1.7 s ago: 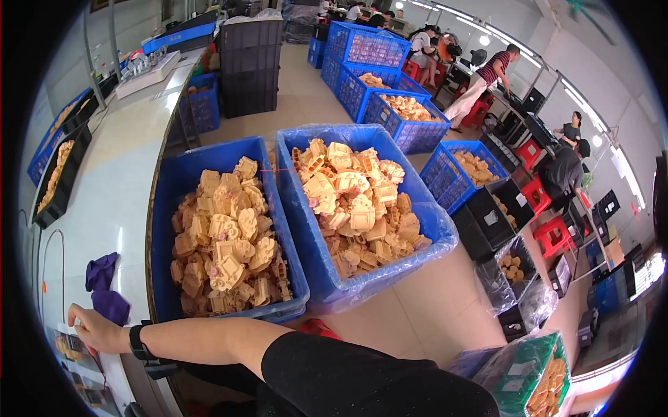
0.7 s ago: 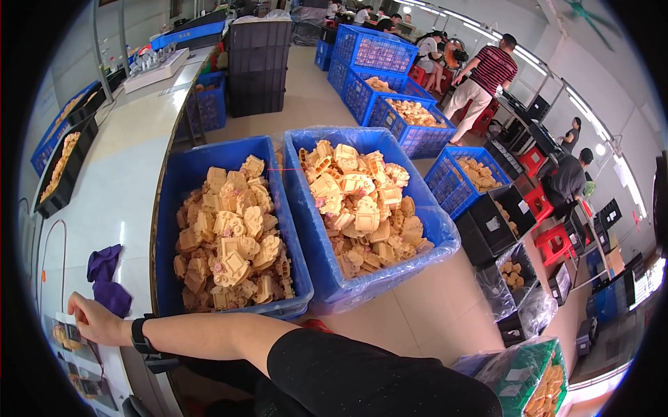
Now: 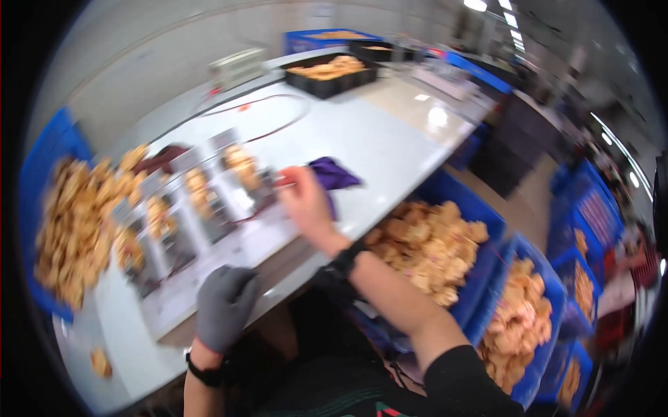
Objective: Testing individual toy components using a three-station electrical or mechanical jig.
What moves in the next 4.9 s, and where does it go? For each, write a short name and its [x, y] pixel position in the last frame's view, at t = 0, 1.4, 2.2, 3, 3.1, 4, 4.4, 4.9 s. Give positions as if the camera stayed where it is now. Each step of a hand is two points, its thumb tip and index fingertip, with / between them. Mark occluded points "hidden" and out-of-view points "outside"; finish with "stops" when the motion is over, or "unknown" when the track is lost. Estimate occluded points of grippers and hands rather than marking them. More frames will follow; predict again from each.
maroon cloth: [160, 160] [160, 160] [160, 169] [105, 231] [93, 225] [106, 283] stops
tan toy part with pink cap: [100, 363] [100, 363] [110, 369] [106, 324] stops
tan plastic toy part: hidden [130, 163] [130, 163] [130, 163] [130, 163] [157, 159] [150, 180] [140, 216]
left hand: [248, 282]/[247, 280] [132, 345]/[111, 320] [126, 380]/[103, 359] [116, 349]/[103, 327] [117, 349]/[104, 327] [123, 349]/[102, 331] [122, 347]/[100, 330] [123, 345]/[96, 330]
right hand: [280, 190]/[279, 177] [234, 95]/[229, 85] [170, 183]/[158, 167] [102, 219]/[102, 215] [87, 213]/[90, 207] [142, 164]/[149, 145] [132, 194]/[138, 182] [115, 229]/[117, 221]

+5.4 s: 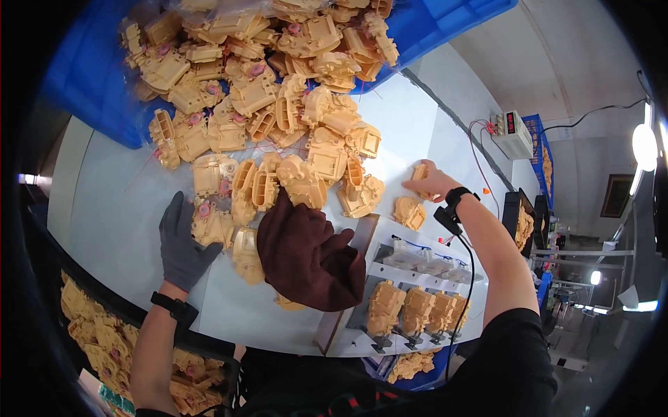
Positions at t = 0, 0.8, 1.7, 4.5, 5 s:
tan plastic toy part: [422, 178] [383, 109] hidden hidden hidden
tan plastic toy part: [409, 213] [415, 213] [438, 136] hidden hidden
left hand: [214, 242]/[190, 200] [217, 240]/[194, 198] [222, 241]/[194, 198] [217, 274]/[199, 238] [266, 331]/[257, 294]
right hand: [406, 185]/[425, 164] [402, 219]/[414, 195] [427, 120]/[444, 108] unknown

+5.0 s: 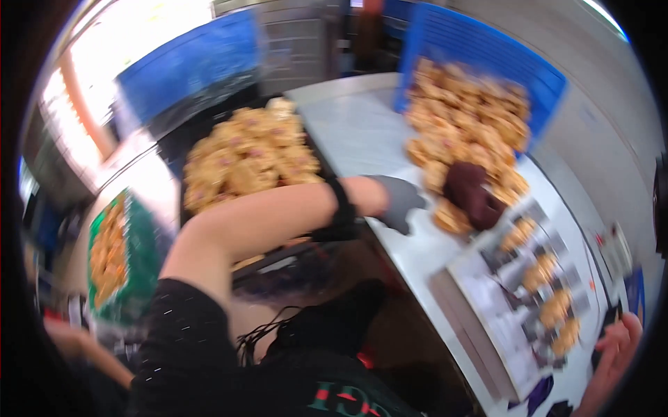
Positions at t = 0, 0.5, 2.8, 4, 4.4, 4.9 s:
left hand: [404, 234]/[422, 206] [402, 223]/[414, 197] [469, 240]/[464, 231] [400, 236]/[389, 219] [413, 241]/[401, 227] [423, 194]/[417, 183]

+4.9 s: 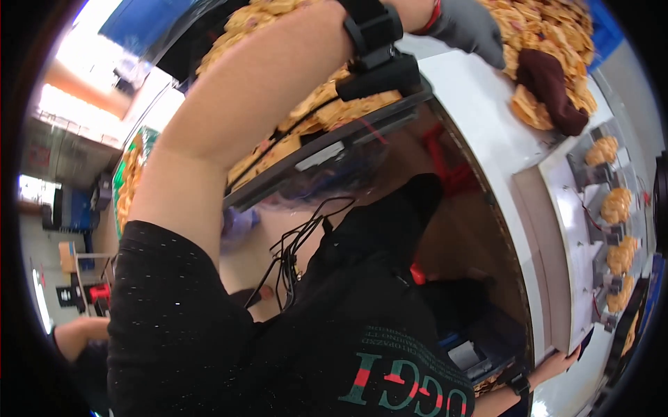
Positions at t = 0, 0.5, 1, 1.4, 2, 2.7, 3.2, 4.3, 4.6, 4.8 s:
left hand: [503, 69]/[490, 59] [337, 249]/[336, 246] [369, 226]/[372, 214] [379, 200]/[387, 199] [474, 279]/[474, 276] [447, 310]/[449, 310] [448, 338]/[450, 337] [445, 343]/[445, 342] [472, 379]/[477, 381] [474, 374]/[481, 376]
right hand: [570, 349]/[580, 345] [573, 347]/[579, 344] [556, 353]/[574, 347] [574, 331]/[575, 335] [576, 352]/[576, 353] unknown

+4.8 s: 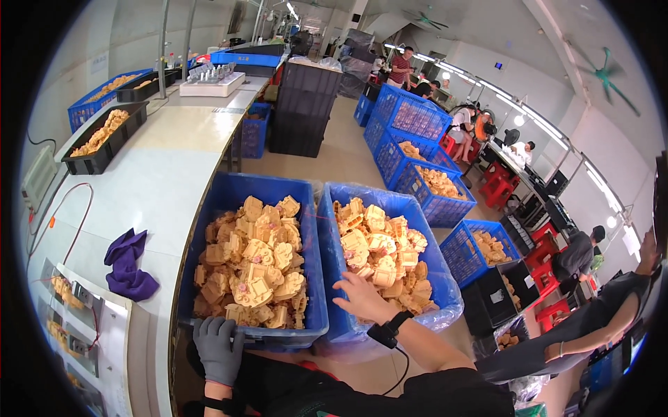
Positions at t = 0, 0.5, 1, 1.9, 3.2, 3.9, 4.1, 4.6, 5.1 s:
left hand: [238, 331]/[231, 324] [241, 324]/[233, 327] [239, 324]/[232, 327] [232, 323]/[226, 326] [228, 318]/[221, 319] [226, 318]/[219, 319] [227, 317]/[220, 318] [220, 320]/[213, 321] [235, 319]/[218, 319]
right hand: [336, 298]/[337, 285] [331, 326]/[330, 310] [326, 328]/[327, 309] [321, 327]/[324, 308] [318, 326]/[322, 306] stops

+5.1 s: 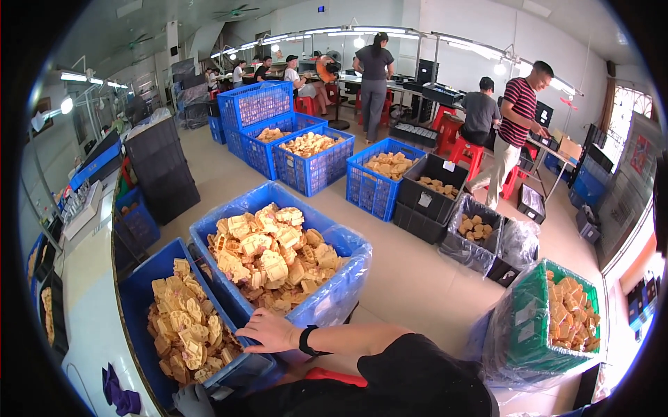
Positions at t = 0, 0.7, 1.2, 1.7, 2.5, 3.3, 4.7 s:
left hand: [198, 384]/[193, 391] [198, 387]/[197, 389] [199, 400]/[197, 396] [212, 407]/[213, 404] outside [67, 302]/[71, 281] unknown
right hand: [247, 349]/[239, 332] [249, 349]/[241, 332] [249, 349]/[241, 332] [250, 347]/[241, 331] [219, 231]/[198, 237] [424, 110]/[402, 106] [360, 148]/[336, 146]

